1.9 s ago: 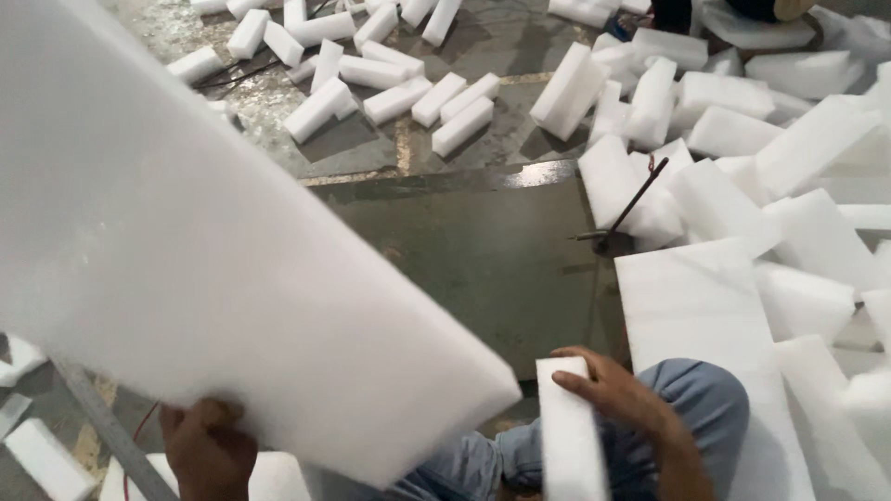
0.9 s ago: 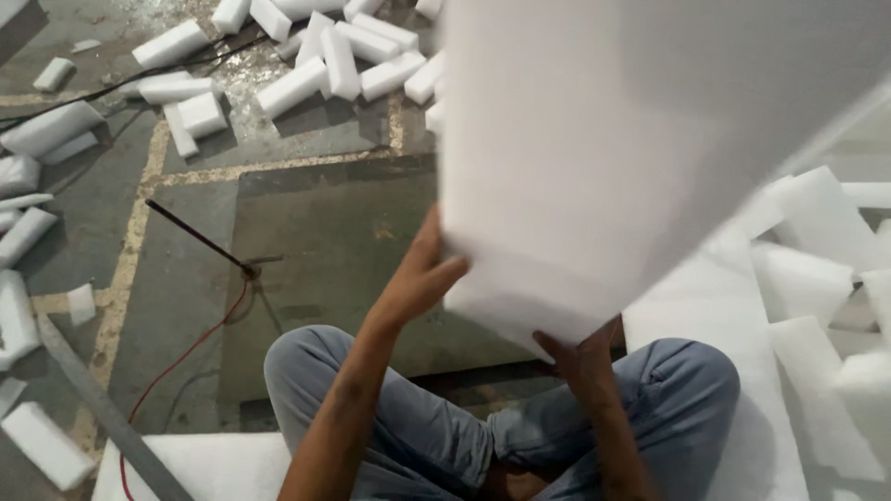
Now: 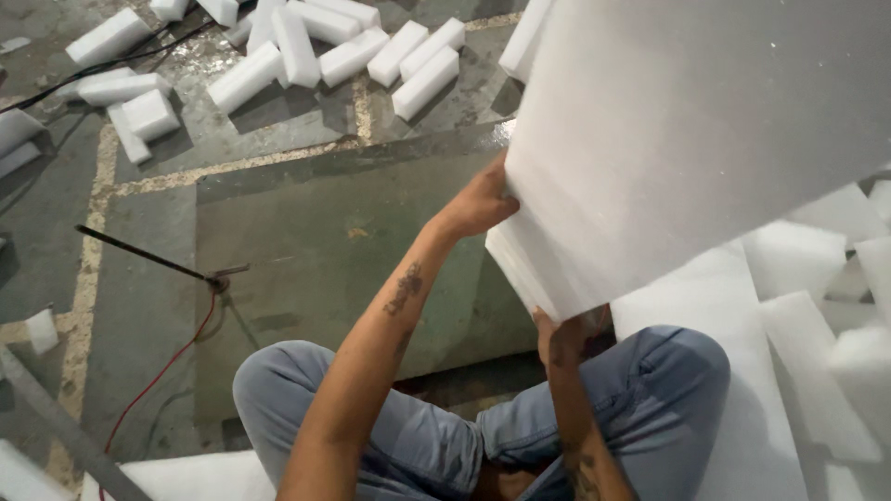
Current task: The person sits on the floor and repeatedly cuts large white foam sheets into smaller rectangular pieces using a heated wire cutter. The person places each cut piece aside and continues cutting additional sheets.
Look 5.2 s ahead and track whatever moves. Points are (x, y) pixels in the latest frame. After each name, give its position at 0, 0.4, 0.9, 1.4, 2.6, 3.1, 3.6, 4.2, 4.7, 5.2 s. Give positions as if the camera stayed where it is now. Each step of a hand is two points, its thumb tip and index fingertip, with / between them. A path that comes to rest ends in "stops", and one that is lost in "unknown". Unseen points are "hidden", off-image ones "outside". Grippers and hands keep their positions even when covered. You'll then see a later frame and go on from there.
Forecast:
large white foam sheet: (675, 125) (653, 124) (597, 110) (527, 91) (415, 72) (403, 74) (393, 82) (367, 68) (383, 8) (206, 136)
left hand: (513, 204)/(525, 140) (496, 182)/(511, 119) (470, 153)/(481, 96) (427, 142)/(434, 86) (365, 134)/(374, 91) (349, 125)/(357, 86) (339, 129)/(348, 92) (327, 124)/(336, 93) (325, 80)/(319, 44) (297, 324)/(300, 339)
right hand: (534, 311)/(562, 290) (527, 295)/(552, 278) (511, 268)/(535, 248) (483, 251)/(511, 236) (447, 236)/(475, 223) (434, 234)/(465, 215) (427, 233)/(460, 214) (425, 249)/(460, 218) (457, 350)/(479, 310) (567, 337)/(558, 292)

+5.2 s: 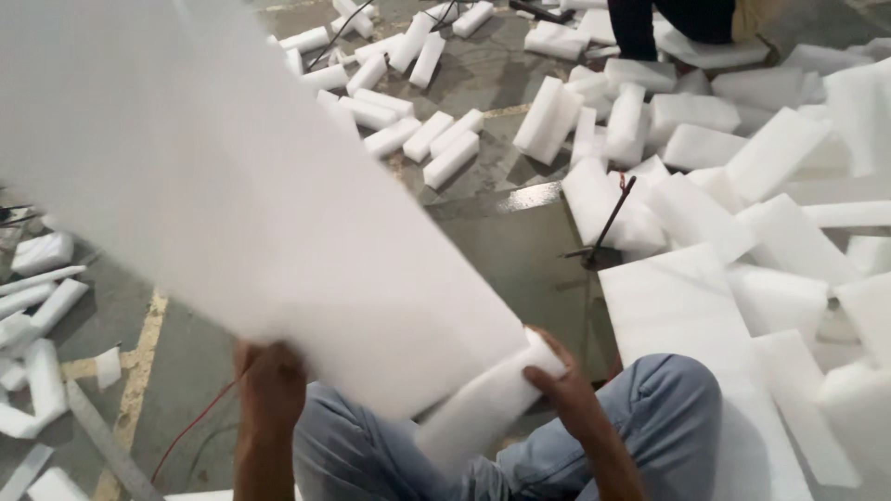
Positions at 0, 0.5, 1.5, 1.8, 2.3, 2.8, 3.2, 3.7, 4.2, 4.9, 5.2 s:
large white foam sheet: (237, 202) (188, 281) (402, 212) (416, 215) (422, 187) (627, 182) (646, 175) (636, 185) (598, 180) (527, 164) (479, 164)
small white foam block: (487, 404) (499, 164) hidden hidden hidden (419, 94) stops
left hand: (293, 356)/(295, 368) (277, 458)/(279, 456) (381, 332)/(362, 325) (421, 356)/(406, 354) (433, 327)/(436, 328) (508, 252)/(497, 193) (537, 220)/(540, 170) (517, 229)/(523, 178) (492, 210)/(498, 167) (436, 185)/(437, 143) (407, 182)/(405, 135)
right hand: (527, 373)/(524, 335) (598, 233)/(576, 232) (492, 444)/(495, 447) outside/(497, 497) (573, 337)/(604, 293) (563, 338)/(579, 314) (560, 329)/(587, 309) (539, 336)/(557, 323) (522, 326)/(541, 310) (481, 296)/(511, 281) (462, 288)/(487, 275)

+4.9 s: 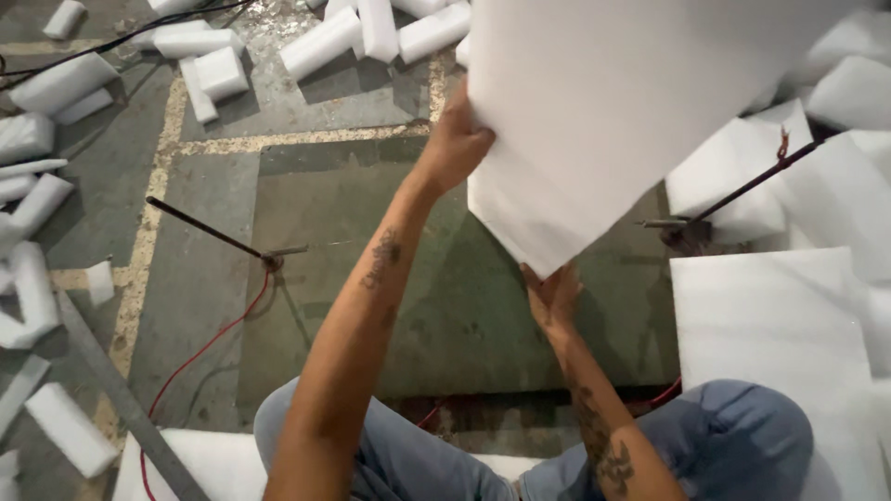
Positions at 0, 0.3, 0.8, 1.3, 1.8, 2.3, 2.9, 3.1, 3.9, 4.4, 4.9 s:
large white foam sheet: (613, 104) (542, 98) (444, 96) (393, 86) (354, 45) (307, 122) (183, 171) (155, 133) (858, 175) (785, 193) (749, 196)
small white foam block: hidden hidden hidden hidden hidden hidden (547, 131) outside outside stops
left hand: (483, 133)/(491, 69) (442, 124)/(443, 52) (383, 116)/(383, 61) (344, 114)/(348, 68) (311, 118)/(301, 69) (288, 248)/(291, 245) (294, 364)/(293, 364) (310, 369)/(311, 362) (612, 256)/(627, 192) (593, 241)/(618, 176) (578, 219)/(604, 159)
right hand: (519, 266)/(557, 249) (497, 253)/(527, 237) (457, 244)/(497, 231) (438, 238)/(474, 221) (441, 316)/(472, 281) (529, 369)/(540, 316) (651, 193)/(660, 186) (558, 322)/(553, 243) (616, 354)/(641, 339) (589, 340)/(613, 328) (577, 324)/(600, 315)

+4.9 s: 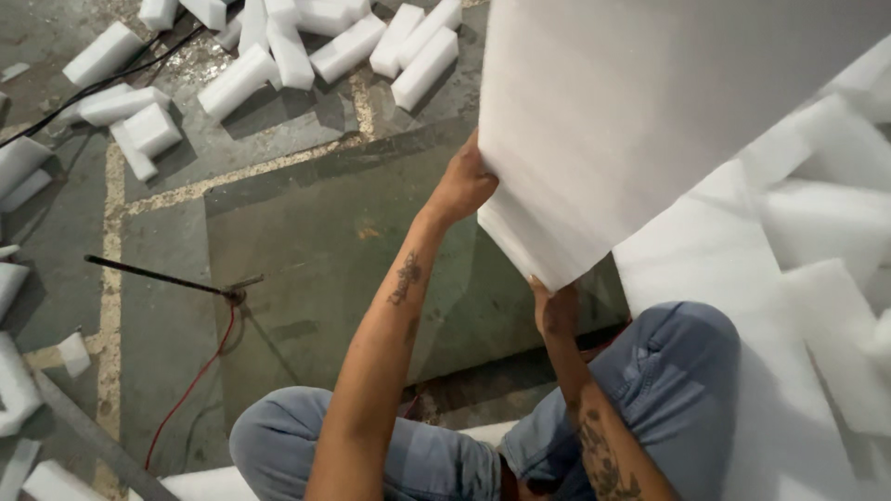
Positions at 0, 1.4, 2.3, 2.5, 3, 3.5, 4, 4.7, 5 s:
large white foam sheet: (640, 118) (454, 88) (368, 101) (353, 98) (287, 67) (194, 114) (59, 186) (463, 141) (682, 108)
small white foam block: hidden hidden hidden hidden hidden hidden (555, 334) (397, 132) outside
left hand: (487, 177)/(496, 117) (378, 143)/(380, 95) (316, 138)/(320, 102) (309, 142)/(313, 105) (290, 151)/(290, 134) (242, 266)/(253, 266) (291, 346)/(288, 351) (379, 336)/(377, 295) (480, 275)/(467, 217)
right hand: (530, 278)/(552, 265) (456, 232)/(495, 217) (413, 226)/(451, 208) (411, 226)/(445, 204) (428, 289)/(452, 256) (450, 325)/(476, 268) (548, 298)/(563, 259) (502, 361)/(500, 329) (564, 335)/(577, 317)

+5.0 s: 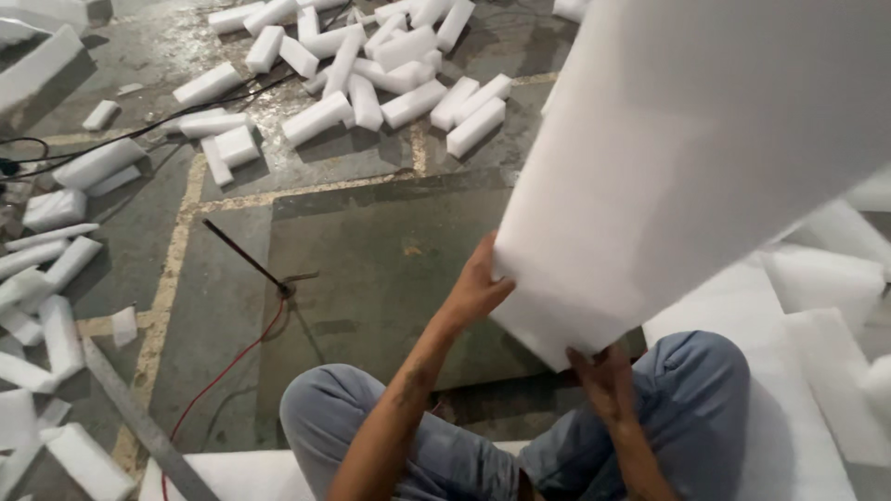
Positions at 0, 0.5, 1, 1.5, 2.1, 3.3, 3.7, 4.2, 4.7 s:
large white foam sheet: (682, 167) (705, 178) (678, 204) (642, 186) (613, 169) (563, 144) (539, 148) (503, 158) (487, 159)
left hand: (507, 276)/(504, 228) (545, 260)/(541, 218) (549, 350)/(527, 304) (553, 336)/(524, 293) (545, 332)/(524, 290) (527, 295)/(496, 258) (523, 289)/(486, 254) (516, 281)/(478, 250) (514, 279)/(478, 249)
right hand: (569, 349)/(581, 337) (586, 328)/(611, 318) (565, 315)/(594, 299) (553, 292)/(575, 277) (541, 266)/(556, 254) (507, 231)/(524, 218) (492, 225)/(506, 211) (480, 221)/(494, 212) (472, 217)/(488, 207)

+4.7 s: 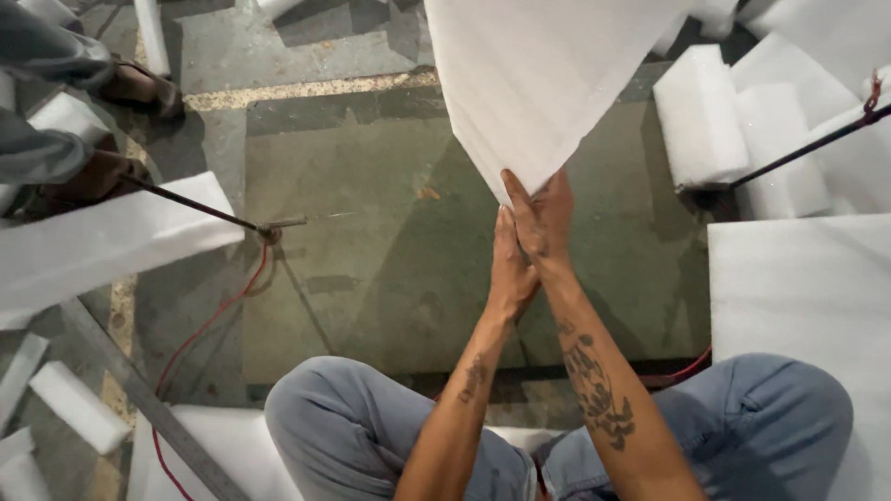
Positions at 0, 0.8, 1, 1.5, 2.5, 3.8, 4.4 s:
large white foam sheet: (536, 77) (516, 80) (508, 82) (497, 74) outside (654, 289) (751, 185)
left hand: (557, 250)/(511, 204) (542, 243)/(512, 205) (542, 244)/(508, 206) (532, 244)/(508, 218) (580, 318)/(575, 291) (639, 260)/(598, 179) (618, 345)/(591, 277)
right hand: (509, 173)/(532, 154) (487, 159)/(524, 135) (480, 159)/(518, 131) (481, 147)/(519, 116) (844, 327)/(890, 298) (611, 340)/(654, 307) (645, 315)/(681, 301)

